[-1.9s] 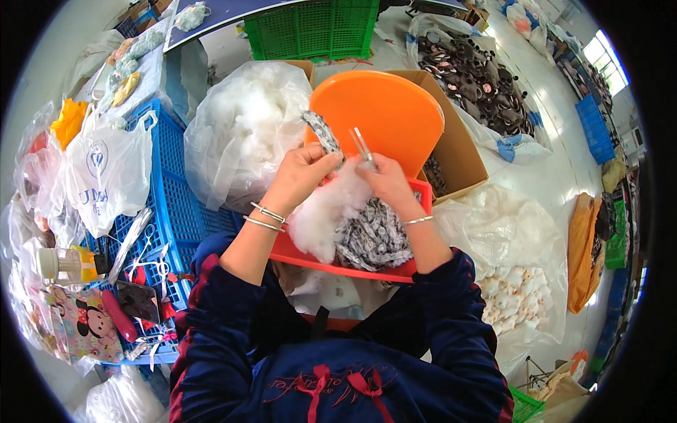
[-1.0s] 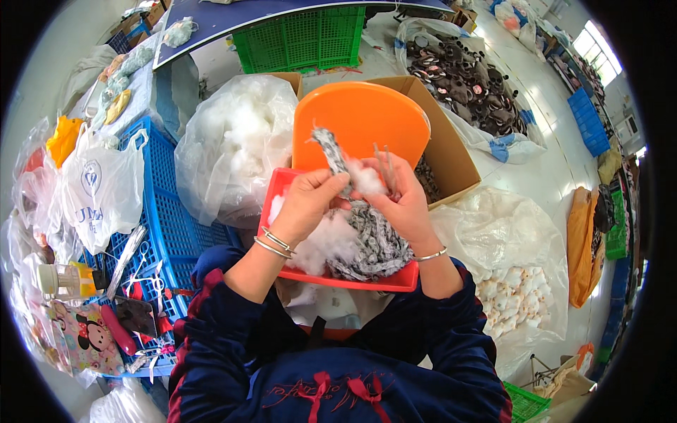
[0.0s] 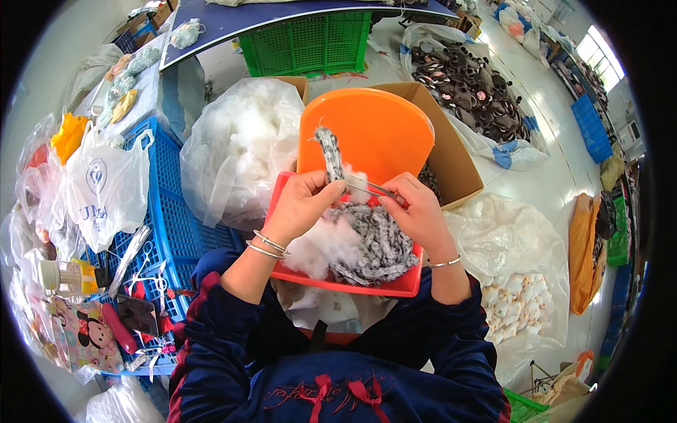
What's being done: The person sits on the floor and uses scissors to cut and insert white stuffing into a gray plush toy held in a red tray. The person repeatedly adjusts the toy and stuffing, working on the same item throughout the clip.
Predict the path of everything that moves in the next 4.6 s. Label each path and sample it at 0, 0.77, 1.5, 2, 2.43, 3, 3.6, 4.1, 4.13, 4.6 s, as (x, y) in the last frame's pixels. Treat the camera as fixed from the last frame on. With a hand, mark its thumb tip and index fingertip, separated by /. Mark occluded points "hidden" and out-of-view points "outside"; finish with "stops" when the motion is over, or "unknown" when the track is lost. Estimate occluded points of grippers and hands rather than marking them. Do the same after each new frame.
metal tweezers: (370, 188) (370, 194) (385, 205) hidden hidden hidden (374, 200) (380, 178) (381, 178) (448, 153)
gray striped plush tail: (331, 155) (316, 152) (325, 162) (312, 159) (326, 171) (345, 182) (327, 169) (366, 204) (366, 205) (390, 183)
small tuft of white stuffing: (357, 185) (351, 197) (364, 197) (354, 194) (364, 200) (366, 201) (349, 193) hidden hidden hidden
left hand: (341, 183)/(344, 192) (334, 172)/(327, 194) (349, 185)/(345, 201) (339, 175)/(337, 194) (351, 185)/(350, 197) (341, 177)/(343, 185) (337, 171)/(347, 182) (366, 209)/(367, 221) (366, 209)/(367, 222) (352, 204)/(351, 222)
right hand: (385, 199)/(388, 193) (380, 202)/(386, 202) (369, 205)/(369, 205) (371, 207)/(375, 205) (372, 208)/(375, 207) (371, 206)/(375, 206) (375, 209)/(375, 205) (372, 196)/(369, 200) (373, 196)/(371, 200) (426, 165)/(423, 170)

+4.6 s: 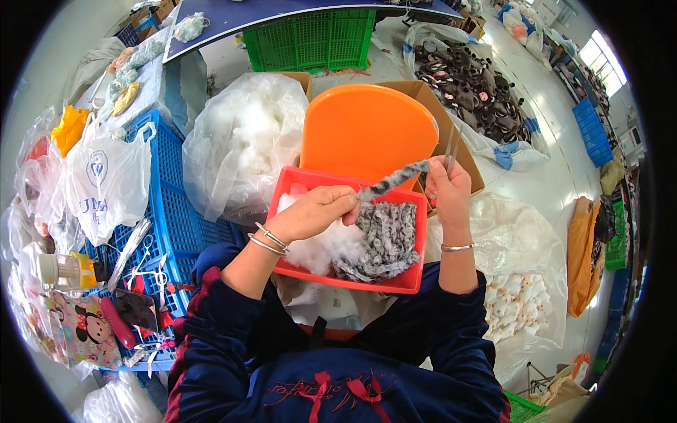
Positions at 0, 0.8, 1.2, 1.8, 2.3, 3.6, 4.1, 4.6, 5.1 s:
metal tweezers: (452, 151) (413, 155) (405, 164) (483, 149) (386, 194) (387, 181) (396, 170) (384, 186) (370, 186)
gray striped plush tail: (394, 180) (386, 176) (378, 175) (463, 147) hidden hidden hidden hidden hidden
gray striped plush tail: hidden hidden hidden hidden hidden (374, 201) (371, 175) (360, 168) (331, 151)
left hand: (355, 199)/(355, 217) (365, 194)/(366, 205) (367, 201)/(359, 214) (366, 207)/(371, 202) (351, 194)/(356, 193) (367, 207)/(371, 205) (360, 193)/(369, 184) (357, 190)/(359, 197) (342, 171)/(347, 176)
right hand: (430, 162)/(426, 168) (395, 174)/(393, 179) (384, 183)/(386, 190) (459, 154)/(460, 153) (384, 211)/(398, 210) (376, 204)/(379, 207) (380, 190)/(373, 197) (373, 201)/(377, 204) (385, 197)/(386, 197)

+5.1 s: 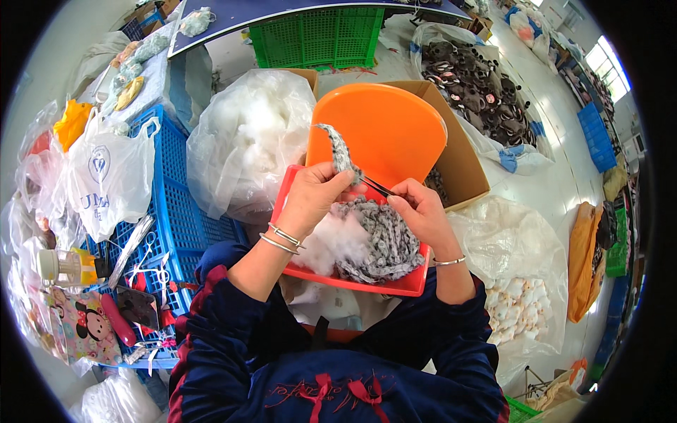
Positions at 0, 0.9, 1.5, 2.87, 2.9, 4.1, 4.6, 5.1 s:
metal tweezers: (378, 187) (380, 193) (379, 191) (368, 192) (368, 192) (391, 178) (419, 169) (410, 170)
gray striped plush tail: (340, 151) (344, 156) (344, 158) (343, 143) (345, 142) (368, 182) (355, 157) (337, 145)
small tuft of white stuffing: hidden hidden hidden hidden hidden (383, 217) (394, 193) (375, 180)
left hand: (350, 172)/(355, 177) (352, 174)/(358, 180) (354, 178)/(357, 184) (355, 174)/(362, 181) (356, 175)/(363, 182) (369, 207)/(366, 217) (360, 188)/(361, 201) (346, 169)/(349, 180)
right hand: (392, 199)/(393, 199) (394, 204)/(398, 204) (395, 203)/(400, 203) (374, 203)/(376, 206) (374, 202)/(376, 206) (381, 204)/(378, 199) (398, 195)/(398, 183) (384, 194)/(382, 183)

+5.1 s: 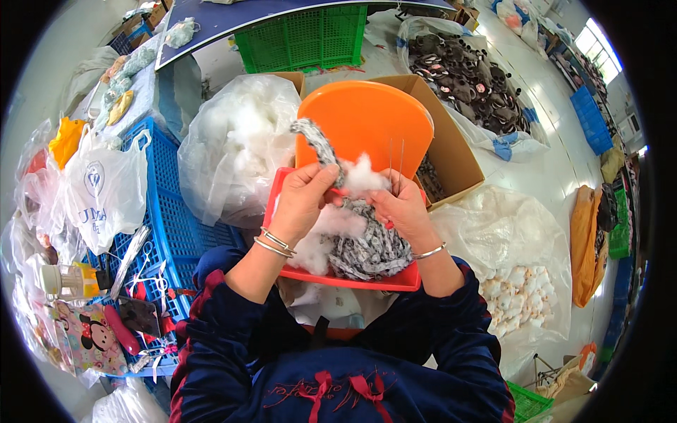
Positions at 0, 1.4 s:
gray striped plush tail: (320, 145) (338, 151)
small tuft of white stuffing: (363, 177) (369, 189)
left hand: (331, 168)/(335, 179) (348, 185)/(348, 193)

